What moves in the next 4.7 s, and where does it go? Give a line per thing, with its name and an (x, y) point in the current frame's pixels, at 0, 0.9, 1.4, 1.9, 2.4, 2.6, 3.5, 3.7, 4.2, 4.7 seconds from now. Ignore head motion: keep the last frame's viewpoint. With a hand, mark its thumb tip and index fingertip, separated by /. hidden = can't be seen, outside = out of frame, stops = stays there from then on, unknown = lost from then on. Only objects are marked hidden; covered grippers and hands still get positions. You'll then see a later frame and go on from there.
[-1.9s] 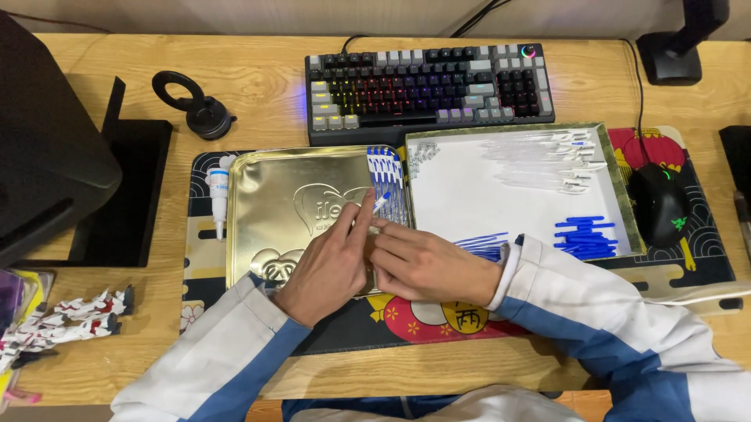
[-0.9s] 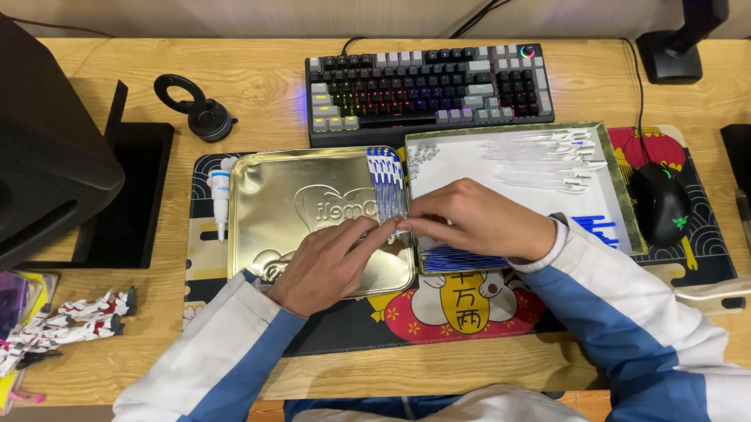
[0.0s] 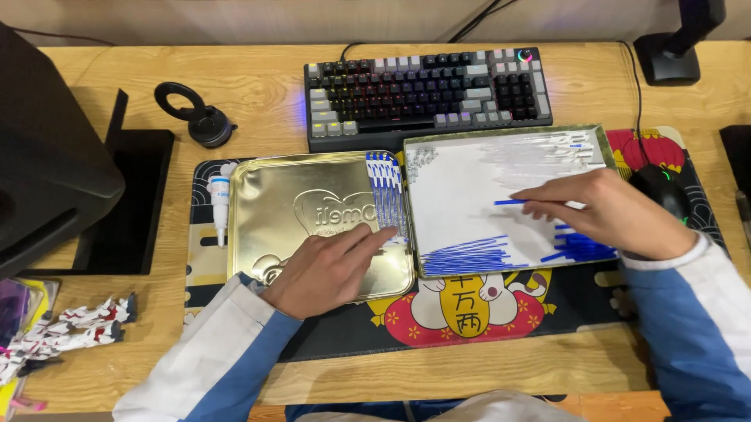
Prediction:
clear pen barrel with white clip: (395, 240) (405, 250) (444, 228) (424, 177) hidden hidden (549, 137) (554, 138) (553, 142) hidden
blue pen plunger: (512, 202) (578, 229) hidden hidden hidden hidden hidden hidden hidden hidden
thin blue ink refill: hidden hidden hidden (453, 191) (459, 244) (455, 247) hidden hidden hidden hidden
left hand: (362, 255)/(391, 230) (374, 259)/(406, 240) (400, 228)/(435, 226) (385, 185)/(414, 178) (380, 181)/(411, 165) (397, 191)/(432, 164) (480, 283)/(476, 240) (482, 275)/(453, 270) (469, 261)/(439, 274) (387, 202)/(394, 187)
right hand: (535, 215)/(515, 199) (605, 252)/(585, 230) (481, 231)/(468, 204) (465, 199)/(460, 193) (460, 228)/(456, 223) (456, 242)/(452, 238) (554, 140)/(552, 128) (565, 142)/(565, 133) (568, 152)/(571, 140) (518, 161)/(523, 158)

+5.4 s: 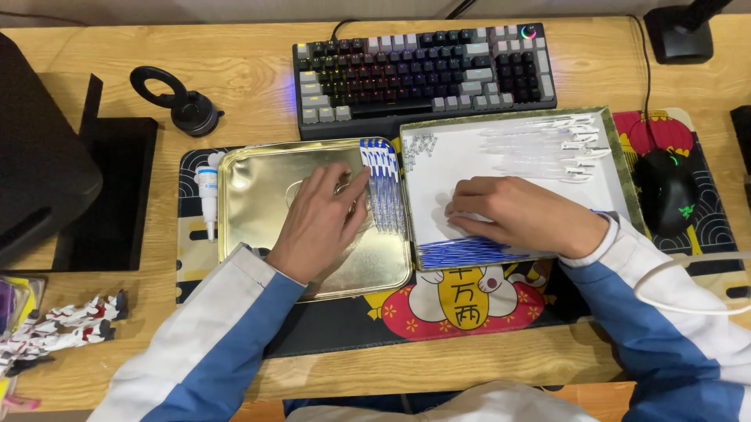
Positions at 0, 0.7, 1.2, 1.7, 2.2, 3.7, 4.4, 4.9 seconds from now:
clear pen barrel with white clip: (368, 175) (356, 175) (343, 182) (368, 188) (376, 199) (381, 195) (376, 197) (383, 196)
blue pen plunger: (364, 143) (354, 145) (359, 156) (375, 163) (397, 172) stops
left hand: (361, 198)/(366, 177) (363, 199)/(354, 183) (348, 204)/(349, 184) (364, 206)/(375, 173) (374, 212)/(384, 177) (373, 223)/(386, 180) stops
right hand: (454, 224)/(449, 219) (455, 221)/(451, 219) (457, 224)/(457, 223) (410, 243)/(404, 243) (386, 252)/(391, 252) (387, 244)/(403, 246) (385, 246)/(404, 249) (385, 252)/(402, 249)

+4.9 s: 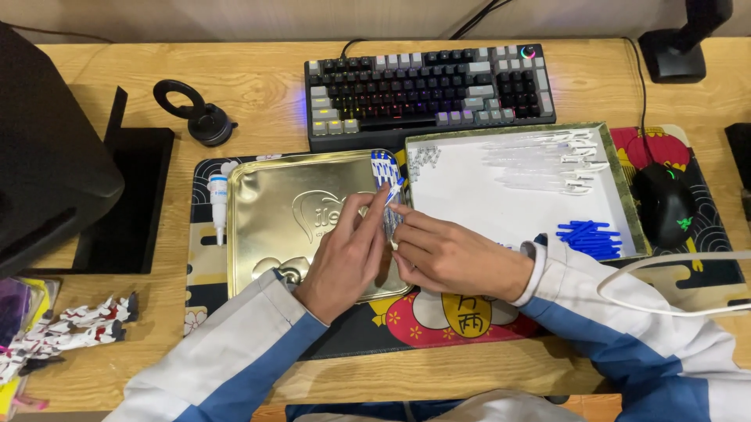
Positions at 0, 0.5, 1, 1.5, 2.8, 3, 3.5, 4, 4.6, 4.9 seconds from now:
clear pen barrel with white clip: (390, 199) (390, 200) (390, 201) (402, 207) (415, 218) (419, 217) (440, 204) (414, 169) hidden hidden
blue pen plunger: (400, 182) (402, 183) (399, 184) (419, 192) (575, 224) (573, 222) (572, 207) stops
thin blue ink refill: hidden hidden hidden hidden (460, 202) (465, 203) (463, 199) (462, 167) (452, 220) (449, 225)
left hand: (380, 232)/(389, 187) (379, 229)/(390, 185) (381, 228)/(391, 189) (383, 231)/(404, 197) (388, 234)/(415, 207) (391, 235)/(418, 209) (404, 214)/(438, 200) (384, 190)/(412, 166) (384, 177)/(407, 154) (387, 171)/(406, 153)
right hand: (389, 258)/(406, 256) (392, 264)/(405, 263) (387, 269)/(399, 265) (417, 222)/(423, 238) (601, 237)/(573, 220) (593, 243)/(573, 219) (465, 213)/(458, 208) (489, 177)/(484, 174) (473, 227)/(465, 228) (471, 235)/(464, 232)

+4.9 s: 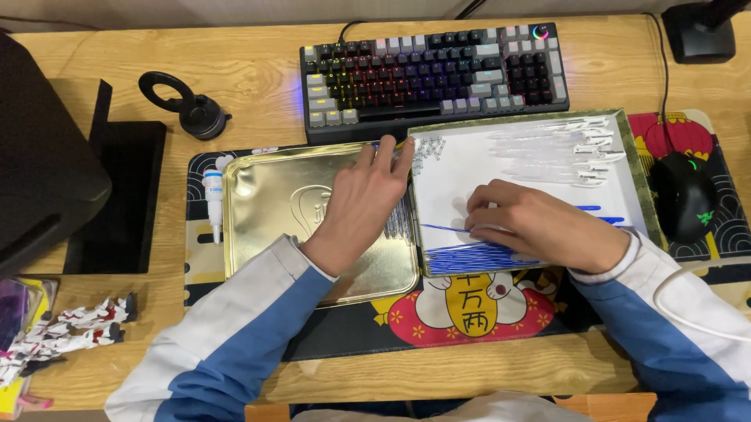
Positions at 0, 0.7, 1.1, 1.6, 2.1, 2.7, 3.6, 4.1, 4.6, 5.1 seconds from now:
clear pen barrel with white clip: hidden hidden (436, 145) (481, 179) (552, 139) (557, 142) hidden hidden hidden hidden
clear pen barrel with white clip: (378, 174) (378, 174) (378, 174) (378, 174) (378, 174) (378, 174) (378, 174) (378, 174) (367, 176) (347, 178)
left hand: (387, 166)/(407, 147) (381, 164)/(412, 152) (397, 162)/(428, 145) (450, 212)/(475, 193) (473, 274)/(445, 268) (469, 271)/(440, 272) (358, 203)/(361, 184) (372, 218)/(382, 188) (369, 211)/(370, 185) (357, 205)/(357, 191)
right hand: (476, 234)/(468, 230) (472, 239)/(464, 228) (463, 212)/(456, 188) (489, 188)/(486, 171) (580, 144)/(581, 141) (572, 154)/(582, 136) (428, 210)/(437, 211) stops

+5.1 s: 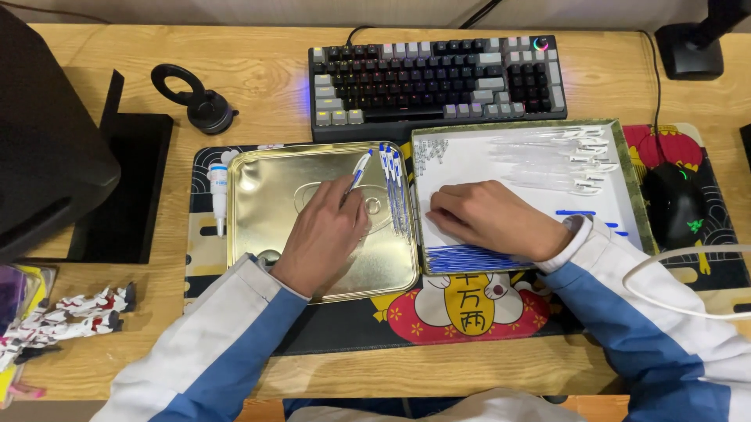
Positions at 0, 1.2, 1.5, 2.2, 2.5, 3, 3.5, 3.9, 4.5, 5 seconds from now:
clear pen barrel with white clip: (354, 179) (392, 192) (392, 193) (400, 207) (405, 210) (411, 220) (387, 189) (390, 191) (394, 193) (395, 197)
blue pen plunger: (370, 154) (410, 172) (410, 176) (414, 189) (424, 199) hidden hidden hidden hidden hidden
left hand: (362, 206)/(362, 193) (373, 218)/(392, 177) (376, 217)/(394, 185) (381, 230)/(401, 192) (382, 228)/(407, 198) (386, 234)/(409, 212) (373, 217)/(388, 179) (377, 219)/(390, 175) (380, 219)/(397, 183) (381, 228)/(394, 184)
right hand: (433, 214)/(437, 217) (395, 249)/(403, 250) (396, 254)/(403, 255) (407, 235)/(419, 256) (437, 196)/(440, 198) (433, 213)/(431, 223) (425, 224)/(434, 238) (393, 252)/(413, 261) stops

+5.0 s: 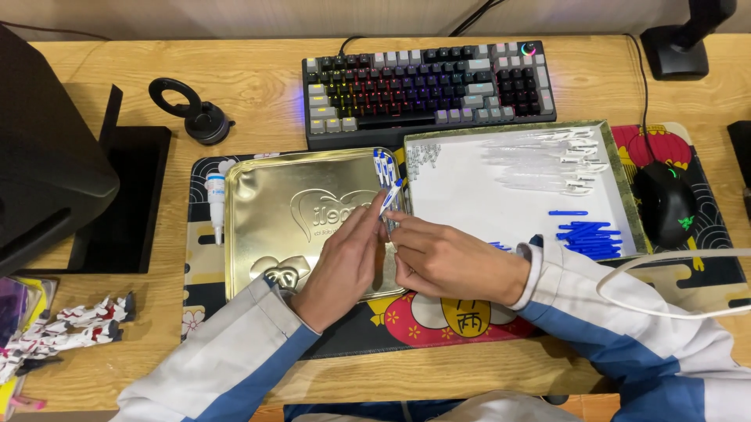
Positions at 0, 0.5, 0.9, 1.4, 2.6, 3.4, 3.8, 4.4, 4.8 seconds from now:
clear pen barrel with white clip: (387, 202) (401, 211) (406, 223) (407, 225) hidden (406, 173) (406, 160) (407, 151) hidden
blue pen plunger: hidden (419, 195) (429, 203) (443, 212) (571, 212) stops
thin blue ink refill: hidden hidden hidden hidden hidden (469, 164) (471, 195) (469, 254) (467, 255)
left hand: (374, 232)/(386, 188) (372, 242)/(398, 203) (375, 240)/(407, 213) (374, 246)/(406, 218) (399, 236)/(450, 220) (380, 185)/(399, 173) (369, 176)/(396, 155) (374, 168)/(396, 151) (379, 162)/(402, 147)
right hand: (391, 257)/(409, 264) (418, 216)/(431, 237) (433, 208)/(451, 236) (468, 219)/(453, 208) (455, 241)/(445, 224) (506, 172)/(500, 165) (510, 207)/(500, 202) (463, 274)/(446, 261) (463, 273)/(448, 261)

